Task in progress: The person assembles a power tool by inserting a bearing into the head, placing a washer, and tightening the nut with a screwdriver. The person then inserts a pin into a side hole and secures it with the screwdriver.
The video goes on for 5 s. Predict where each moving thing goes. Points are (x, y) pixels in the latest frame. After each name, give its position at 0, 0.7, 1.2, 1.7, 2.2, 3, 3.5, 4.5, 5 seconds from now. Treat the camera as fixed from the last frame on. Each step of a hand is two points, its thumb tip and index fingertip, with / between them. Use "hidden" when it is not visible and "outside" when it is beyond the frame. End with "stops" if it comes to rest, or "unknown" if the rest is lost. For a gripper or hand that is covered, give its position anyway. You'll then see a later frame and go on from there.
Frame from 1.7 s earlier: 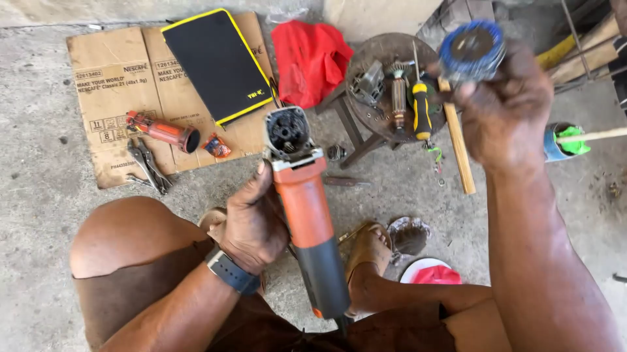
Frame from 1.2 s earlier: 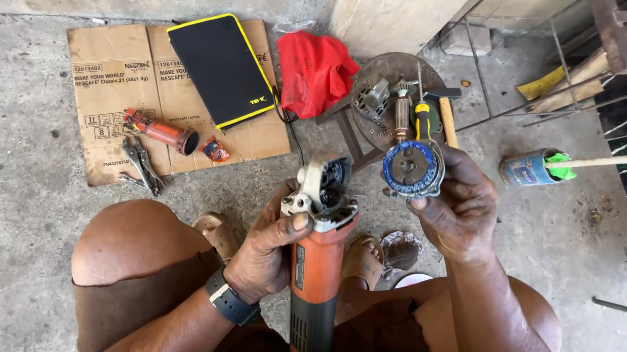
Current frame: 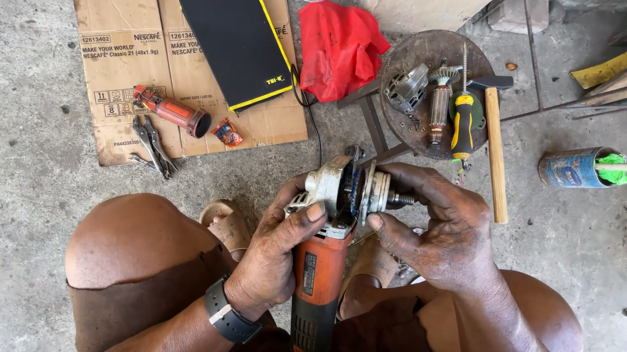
orange and black angle grinder: (319, 259) (319, 259) (320, 258) (320, 259) (321, 262) (326, 270) (324, 270) (327, 264) (328, 269)
spindle gear and bearing assembly: (373, 194) (366, 196) (365, 195) (364, 196) (366, 199) (371, 214) (346, 199) (349, 192) (348, 202)
left hand: (316, 210)/(328, 181) (321, 215)/(330, 183) (322, 216)/(333, 186) (323, 217)/(332, 185) (326, 220)/(336, 188) (334, 239)/(340, 210) (301, 201)/(342, 204) (310, 194)/(334, 190) (313, 201)/(352, 206)
right hand: (373, 215)/(387, 170) (368, 216)/(375, 172) (365, 217)/(373, 173) (364, 220)/(376, 174) (360, 223)/(374, 176) (365, 236)/(383, 190) (407, 233)/(418, 167) (346, 210)/(375, 181) (355, 221)/(359, 176)

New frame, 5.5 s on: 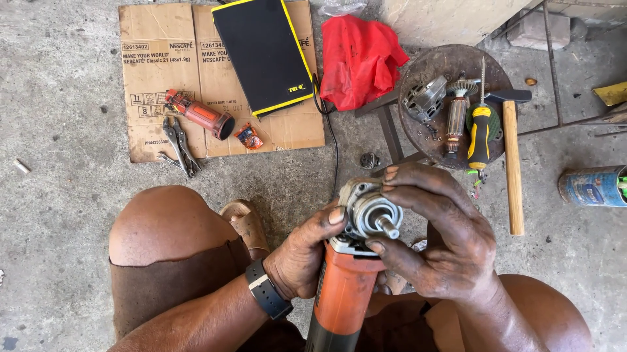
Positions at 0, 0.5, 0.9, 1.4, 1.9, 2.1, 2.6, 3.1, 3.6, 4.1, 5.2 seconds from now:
orange and black angle grinder: (348, 272) (349, 273) (350, 275) (344, 275) (347, 273) (347, 270) (342, 268) (343, 273) (339, 272) stops
spindle gear and bearing assembly: (378, 215) (378, 221) (377, 223) (363, 223) (371, 214) (369, 208) (361, 200) (366, 204) (358, 207) (357, 219) (357, 217)
left hand: (344, 214)/(381, 219) (344, 214)/(378, 205) (343, 219)/(377, 211) (321, 217)/(374, 232) (323, 204)/(375, 218) (323, 200)/(374, 203) (319, 191)/(372, 212) (330, 196)/(369, 208) (319, 199)/(371, 223) (315, 209)/(373, 237) (320, 206)/(370, 230)
right hand: (375, 240)/(392, 194) (375, 246)/(398, 198) (376, 249)/(391, 204) (400, 259)/(442, 188) (365, 252)/(404, 191) (369, 249)/(404, 188) (375, 233)/(394, 184) (360, 223)/(378, 180) (423, 213)/(428, 173) (408, 230)/(414, 185) (362, 245)/(388, 183)

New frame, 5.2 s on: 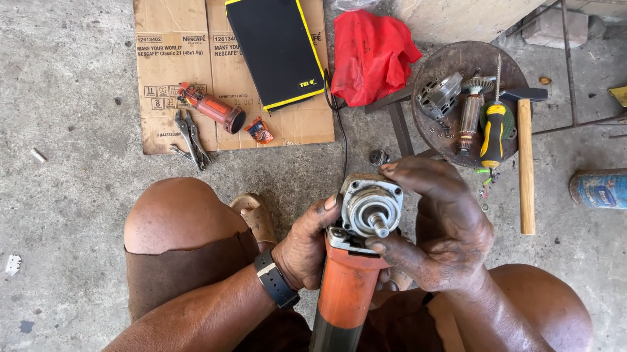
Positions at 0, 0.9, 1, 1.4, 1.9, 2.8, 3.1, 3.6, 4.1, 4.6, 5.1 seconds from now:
orange and black angle grinder: (351, 269) (345, 269) (346, 270) (355, 265) (360, 262) (363, 272) (358, 285) (346, 282) (334, 287) (337, 282) (345, 272)
spindle gear and bearing assembly: (373, 211) (362, 197) (364, 197) (380, 192) (382, 174) (393, 239) (380, 266) (373, 240) (341, 241) (345, 232) (357, 208)
left hand: (334, 201)/(383, 225) (326, 187)/(379, 218) (328, 187)/(379, 218) (332, 179)/(386, 198) (324, 166)/(404, 195) (359, 279)/(394, 217) (349, 305)/(387, 230) (350, 272)/(375, 212) (299, 262)/(366, 220) (306, 248)/(373, 217) (329, 225)/(371, 181)
right hand: (378, 239)/(406, 179) (590, 170)/(599, 108) (580, 172)/(590, 113) (518, 186)/(536, 133) (474, 216)/(490, 149) (354, 323)/(366, 262) (349, 323)/(359, 263) (337, 332)/(334, 281) (309, 349)/(332, 294) (311, 345)/(337, 287) (327, 337)/(337, 285)

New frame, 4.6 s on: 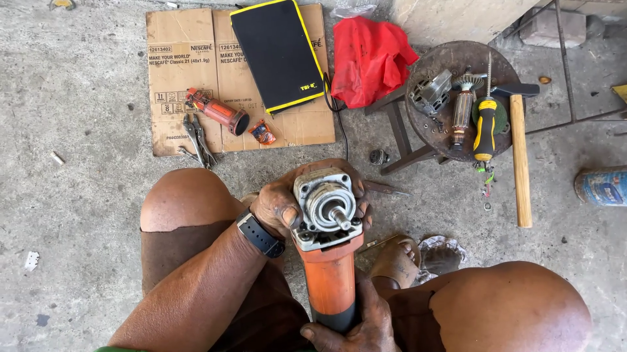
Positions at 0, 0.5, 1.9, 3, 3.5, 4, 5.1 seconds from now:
orange and black angle grinder: (327, 260) (335, 250) (343, 216) (343, 216) (335, 226) (330, 204) (313, 211)
spindle gear and bearing assembly: (329, 205) (342, 186) (378, 214) (377, 213) (364, 199) (342, 133) (320, 156)
left hand: (291, 217)/(356, 193) (315, 199)/(357, 163) (372, 242)/(384, 185) (368, 238)/(382, 187) (356, 224)/(363, 181) (316, 129)/(337, 126) (295, 157)/(312, 146)
right hand: (305, 324)/(332, 272) (320, 314)/(331, 268) (387, 221)/(394, 226) (384, 216)/(392, 236) (378, 229)/(376, 223) (330, 255)/(320, 223) (447, 129)/(441, 114)

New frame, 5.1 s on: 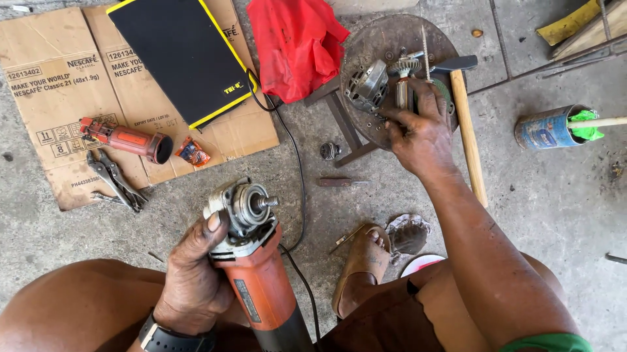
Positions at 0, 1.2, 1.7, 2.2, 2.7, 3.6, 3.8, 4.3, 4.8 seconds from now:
orange and black angle grinder: (258, 276) (265, 283) (283, 306) (286, 309) (281, 302) (282, 315) stops
spindle gear and bearing assembly: (252, 204) (261, 209) (281, 227) (281, 229) (276, 225) (272, 232) (272, 228) (272, 226) (282, 232)
small metal screw: hidden (414, 102) (406, 195) (398, 228) (382, 217) (299, 255) (298, 244) (296, 228) (301, 236)
left hand: (218, 221)/(241, 189) (225, 225)/(248, 189) (239, 242)/(278, 202) (241, 243)/(277, 213) (234, 238)/(270, 208) (223, 251)/(269, 208) (229, 245)/(271, 205) (229, 239)/(273, 210) (243, 246)/(280, 209)
right hand: (392, 124)/(382, 110) (415, 106)/(427, 98) (402, 197)/(413, 193) (392, 220)/(405, 223) (376, 214)/(387, 208) (310, 259)/(310, 246) (308, 249)/(309, 235) (300, 233)/(303, 218) (302, 244)/(307, 230)

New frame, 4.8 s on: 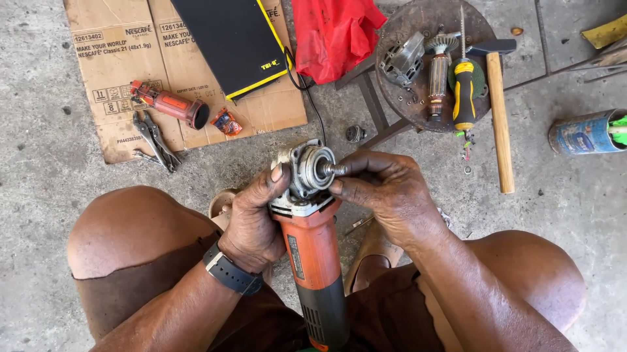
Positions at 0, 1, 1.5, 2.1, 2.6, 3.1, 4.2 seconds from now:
orange and black angle grinder: (312, 244) (310, 242) (318, 250) (321, 253) (316, 249) stops
left hand: (282, 172)/(316, 150) (287, 163)/(317, 155) (305, 183)/(313, 165) (298, 174)/(312, 164) (300, 166)/(310, 163) (302, 170)/(310, 161) (306, 170)/(316, 150)
right hand: (331, 188)/(337, 176) (335, 171)/(333, 169) (335, 180)/(336, 177) (342, 179)/(338, 178) (337, 176)/(337, 173) (334, 176)/(335, 171) (336, 182)/(338, 175)

